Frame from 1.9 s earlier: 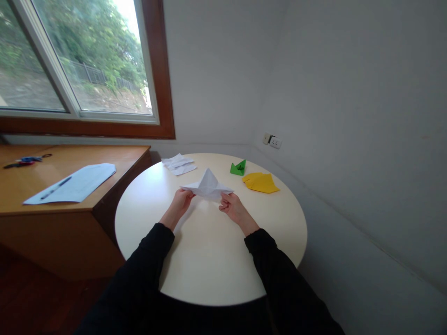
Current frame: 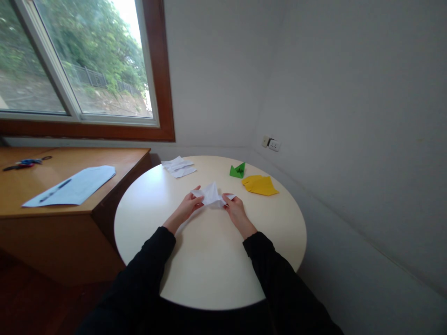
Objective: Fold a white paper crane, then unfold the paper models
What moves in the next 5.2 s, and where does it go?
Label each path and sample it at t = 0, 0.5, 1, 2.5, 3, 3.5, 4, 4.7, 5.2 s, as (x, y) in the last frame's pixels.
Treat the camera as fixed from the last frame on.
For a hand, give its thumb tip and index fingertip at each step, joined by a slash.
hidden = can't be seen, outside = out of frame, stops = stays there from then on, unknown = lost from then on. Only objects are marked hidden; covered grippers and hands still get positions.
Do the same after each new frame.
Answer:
white origami paper: (212, 195) (213, 201) (212, 206) (211, 205) (212, 200) (212, 206) stops
left hand: (204, 197)/(201, 186) (207, 201)/(209, 196) (207, 205)/(207, 204) (203, 192)/(203, 192) (207, 199)/(207, 196) (212, 203)/(209, 201) (210, 209)/(212, 203) (207, 200)/(208, 200) (209, 203)/(210, 204)
right hand: (222, 196)/(225, 195) (220, 196)/(222, 196) (216, 199)/(218, 199) (215, 200)/(216, 203) (219, 197)/(221, 202) (215, 200)/(215, 202) (216, 200)/(214, 201) (216, 200)/(214, 200) (213, 202)/(213, 197)

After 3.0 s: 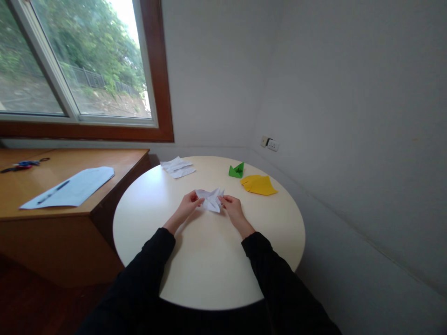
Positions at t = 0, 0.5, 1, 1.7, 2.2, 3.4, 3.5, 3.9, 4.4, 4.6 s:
left hand: (206, 199)/(206, 196) (210, 203)/(208, 202) (208, 209)/(211, 203) (206, 200)/(207, 200) (208, 203)/(208, 205) (208, 198)/(207, 204) (206, 196)/(205, 202) (204, 196)/(203, 200) (207, 196)/(208, 205) (206, 194)/(208, 204)
right hand: (218, 197)/(219, 202) (214, 200)/(213, 202) (214, 201)/(213, 201) (215, 200)/(212, 201) (212, 203)/(212, 197) (212, 201)/(213, 200) (211, 201)/(213, 199) (205, 209)/(206, 205) (207, 205)/(209, 204) (208, 205)/(209, 203)

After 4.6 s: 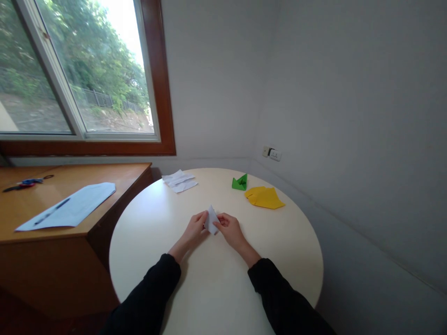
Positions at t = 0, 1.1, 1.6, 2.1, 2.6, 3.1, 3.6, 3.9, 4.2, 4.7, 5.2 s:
white origami paper: (212, 221) (211, 216) (210, 210) (210, 205) (211, 202) (210, 203) (209, 202) (209, 202) (208, 202) (208, 201) (212, 199)
left hand: (210, 211)/(212, 221) (212, 209)/(210, 215) (210, 205)/(208, 207) (208, 200)/(206, 205) (205, 199)/(205, 204) (203, 197)/(205, 200) (209, 203)/(207, 200) (208, 200)/(207, 201) (206, 201)/(205, 199) (202, 196)/(205, 198) (208, 198)/(209, 201)
right hand: (212, 222)/(213, 220) (214, 216)/(217, 207) (211, 209)/(215, 201) (210, 206)/(213, 198) (214, 202)/(217, 197) (217, 202)/(214, 202) (219, 204)/(214, 202) (215, 204)/(212, 202) (214, 205)/(212, 202) (217, 202)/(212, 201) (214, 203)/(214, 196)

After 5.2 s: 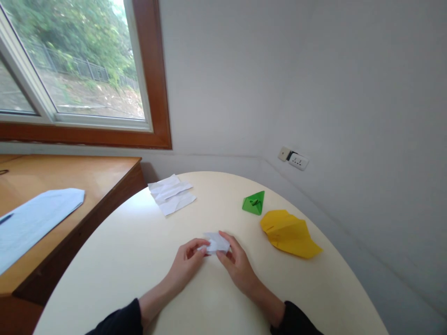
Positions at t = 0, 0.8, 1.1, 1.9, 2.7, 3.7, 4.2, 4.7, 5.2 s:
white origami paper: (215, 244) (213, 250) (216, 247) (211, 240) (209, 241) (214, 238) (215, 239) (216, 248) (219, 254)
left hand: (208, 248)/(210, 245) (214, 240)/(212, 231) (214, 237)/(213, 240) (208, 232)/(205, 235) (206, 229)/(201, 220) (212, 240)/(209, 235) (207, 238)/(209, 239) (206, 246)/(212, 247) (207, 256)/(215, 255)
right hand: (217, 250)/(217, 233) (217, 241)/(211, 226) (218, 239)/(218, 220) (220, 255)/(217, 227) (213, 249)/(212, 227) (217, 242)/(217, 233) (222, 243)/(217, 238) (226, 247)/(223, 247) (220, 259)/(226, 259)

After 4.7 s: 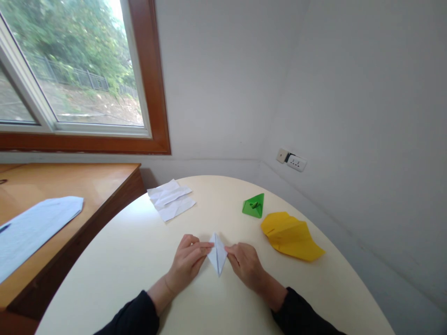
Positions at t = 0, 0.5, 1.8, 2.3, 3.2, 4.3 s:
white origami paper: (217, 253) (221, 260) (210, 243) (211, 245) (210, 245) (215, 247)
left hand: (206, 251)/(213, 253) (208, 262)/(216, 261) (215, 241)/(213, 245) (217, 246)/(217, 244) (217, 247)/(217, 244) (220, 251)/(218, 251)
right hand: (227, 252)/(224, 253) (222, 265)/(227, 265) (229, 237)/(236, 249) (220, 248)/(221, 247) (218, 249)/(221, 246) (212, 250)/(214, 245)

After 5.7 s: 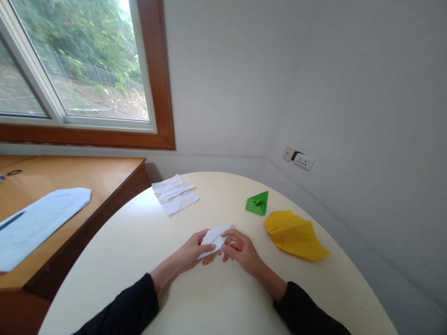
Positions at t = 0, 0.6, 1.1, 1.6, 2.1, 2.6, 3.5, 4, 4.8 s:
white origami paper: (215, 240) (216, 242) (218, 240) (218, 242) (218, 244) (220, 243) (221, 252) stops
left hand: (220, 247)/(220, 240) (223, 249)/(225, 241) (223, 247)/(222, 234) (224, 247)/(221, 237) (225, 250)/(218, 234) (223, 252)/(221, 235) (223, 260)/(224, 241) (223, 254)/(220, 245) (224, 259)/(221, 249)
right hand: (222, 245)/(221, 238) (220, 245)/(220, 248) (219, 245)/(218, 249) (220, 244)/(218, 247) (222, 244)/(229, 248) (229, 238)/(234, 227) (224, 245)/(224, 243) (224, 245)/(220, 243) (222, 253)/(223, 248)

